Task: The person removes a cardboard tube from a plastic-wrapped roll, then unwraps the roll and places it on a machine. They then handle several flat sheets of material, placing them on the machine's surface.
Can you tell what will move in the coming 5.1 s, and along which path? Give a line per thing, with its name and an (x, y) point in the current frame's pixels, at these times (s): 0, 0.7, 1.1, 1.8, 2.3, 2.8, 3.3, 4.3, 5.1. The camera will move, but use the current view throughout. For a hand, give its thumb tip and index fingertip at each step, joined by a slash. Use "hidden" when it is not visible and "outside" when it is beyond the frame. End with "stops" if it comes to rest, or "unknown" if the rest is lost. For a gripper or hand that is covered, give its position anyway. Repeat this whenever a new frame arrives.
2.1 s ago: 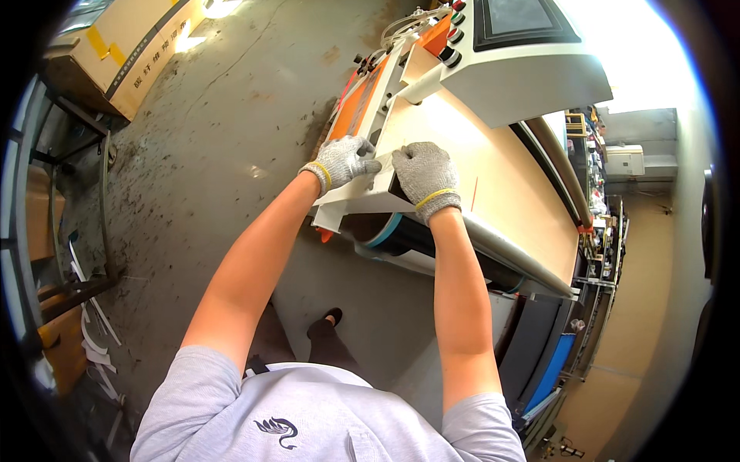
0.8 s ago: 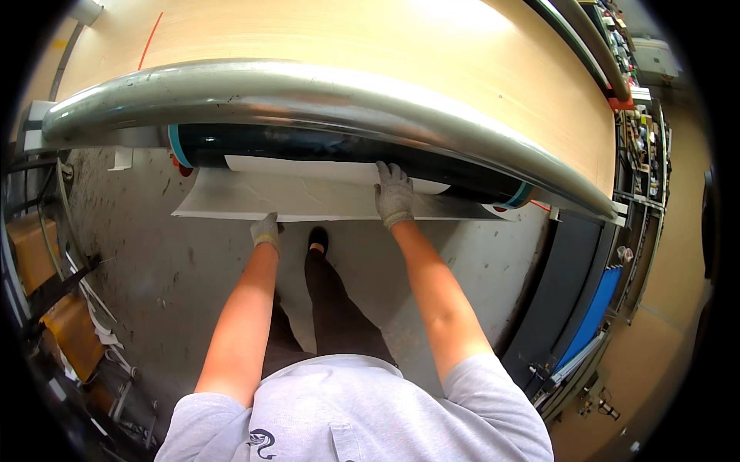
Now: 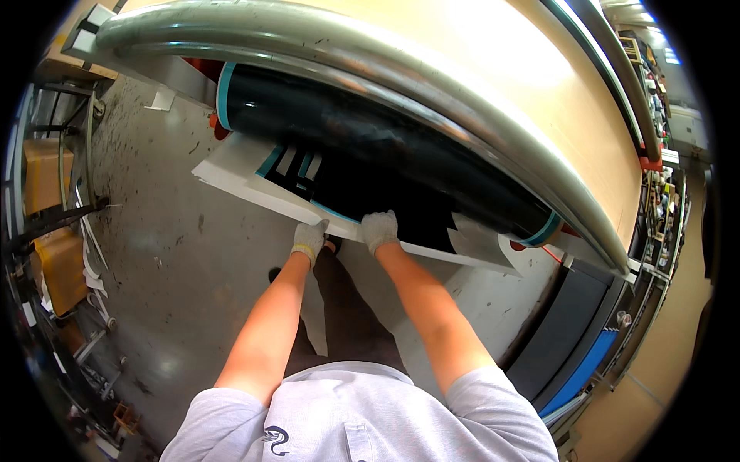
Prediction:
large white paper sheet: (335, 225) (318, 288) (323, 309) (342, 346) (324, 360) (321, 370) (323, 366) (313, 363) (262, 347)
stack of dark film sheets: (358, 196) (337, 264) (343, 274) (357, 341) (326, 357) (321, 359) (331, 359) (331, 346) (326, 386)
left hand: (324, 221)/(324, 231) (302, 327)/(301, 331) (298, 348)/(299, 352) (288, 370)/(287, 373) (282, 402)/(282, 403) (285, 411)/(284, 416) (274, 410)/(274, 416) (265, 401)/(265, 407) (246, 371)/(242, 377)
right hand: (369, 228)/(369, 229) (343, 329)/(344, 320) (434, 361)/(437, 368) (415, 375)/(411, 377) (393, 409)/(389, 410) (380, 422)/(371, 427) (346, 399)/(336, 390) (326, 382)/(325, 378) (322, 435)/(321, 437)

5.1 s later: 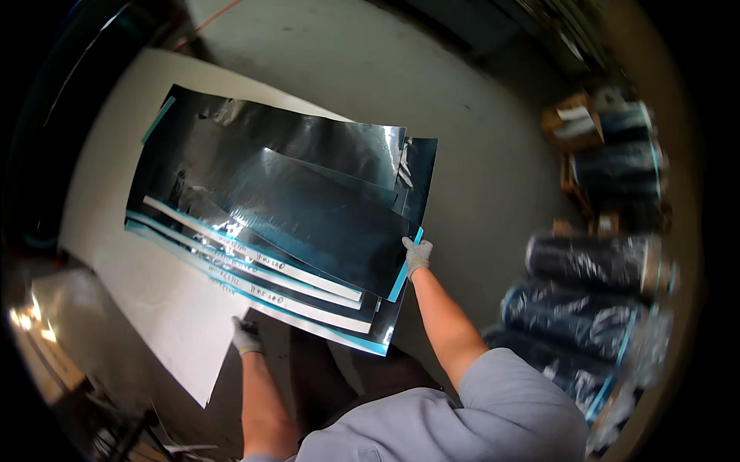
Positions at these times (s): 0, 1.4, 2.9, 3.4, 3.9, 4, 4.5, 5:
roll of dark film with blue edges: (58, 127) (58, 127) (40, 128) (71, 129) (72, 144) (70, 143) (53, 141) (59, 131)
large white paper sheet: (162, 266) (133, 219) hidden hidden hidden hidden hidden hidden
stack of dark film sheets: (283, 208) (451, 206) stops
left hand: (229, 313)/(239, 324) (189, 323)/(207, 333) unknown
right hand: (402, 236)/(414, 240) (274, 217)/(258, 192) outside outside outside outside unknown

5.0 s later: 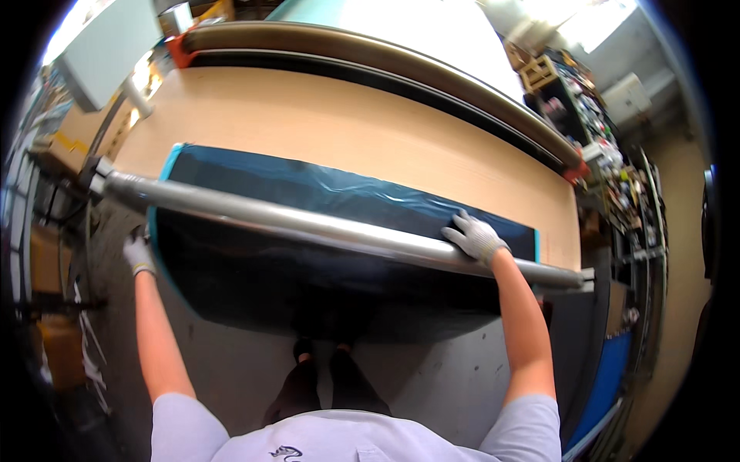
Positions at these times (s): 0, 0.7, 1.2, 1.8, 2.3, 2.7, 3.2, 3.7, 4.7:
roll of dark film with blue edges: (335, 254) (386, 181) (408, 175) (442, 179) (484, 228) (471, 232) (453, 176) (465, 179) (338, 166)
left hand: (147, 223)/(146, 225) (310, 209)/(304, 176) (323, 155)/(321, 114) (393, 132)/(397, 115) (536, 237)/(535, 233) (532, 244)/(535, 235) (535, 243)/(535, 230) (544, 234)/(553, 219) (272, 271)/(262, 292)
right hand: (453, 242)/(457, 228) (441, 145)/(462, 127) (504, 239)/(512, 224) (516, 261)/(522, 253) (510, 251)/(516, 247) (496, 304)/(497, 305) (493, 296)/(486, 294) (545, 305)/(547, 303) (424, 191)/(438, 189)

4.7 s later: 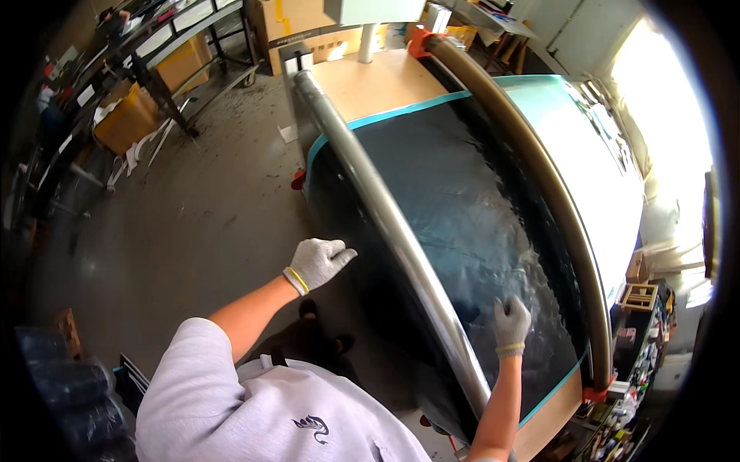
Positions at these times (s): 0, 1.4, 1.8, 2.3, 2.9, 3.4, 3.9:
roll of dark film with blue edges: (462, 231) (412, 174) (409, 159) (409, 151) (407, 155) (445, 176) (458, 167)
left hand: (356, 252)/(334, 257) (328, 215)/(330, 216) (320, 214)/(315, 214) (313, 221)/(314, 219) (331, 204)/(331, 207) (292, 155)/(293, 159) (339, 13)/(343, 16)
right hand: (499, 303)/(508, 311) (464, 195)/(482, 186) (461, 202)/(477, 190) (440, 198)/(466, 186) (445, 195)/(469, 183) (459, 208)/(469, 191) (457, 208)/(466, 192)

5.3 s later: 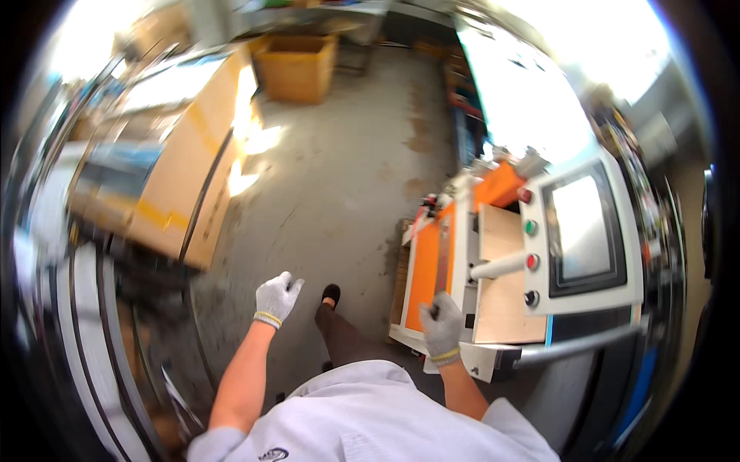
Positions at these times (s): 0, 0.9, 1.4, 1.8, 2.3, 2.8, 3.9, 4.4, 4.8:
left hand: (298, 282)/(285, 288) (288, 140)/(280, 144) (441, 138)/(433, 137) (513, 169)/(507, 172) (540, 207)/(543, 207) (539, 201)/(533, 206) (545, 200)/(538, 202) (539, 204)/(536, 207) (547, 193)/(540, 197)
right hand: (424, 304)/(435, 314) (477, 222)/(472, 231) (505, 333)/(504, 343) (502, 339)/(499, 344) (456, 383)/(454, 386) (447, 383)/(452, 399) (435, 405)/(441, 413) (440, 395)/(440, 409) (415, 409)/(415, 423)

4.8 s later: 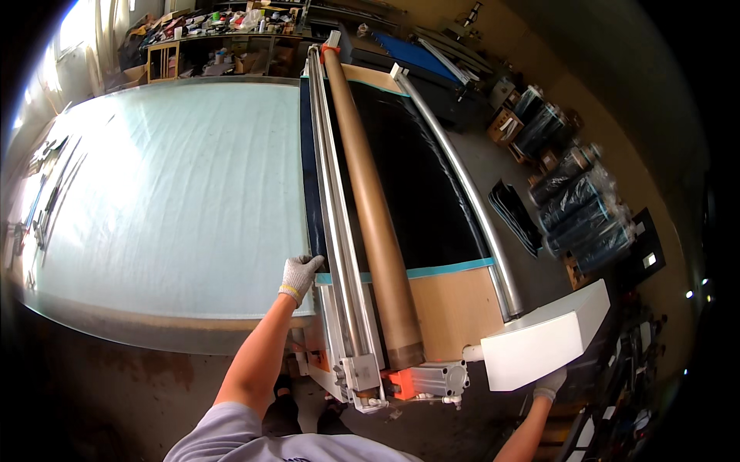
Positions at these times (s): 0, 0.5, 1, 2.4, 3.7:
left hand: (324, 258)/(323, 266) (331, 257)/(331, 265) (328, 257)/(329, 264) (323, 251)/(318, 241) (324, 259)/(319, 262)

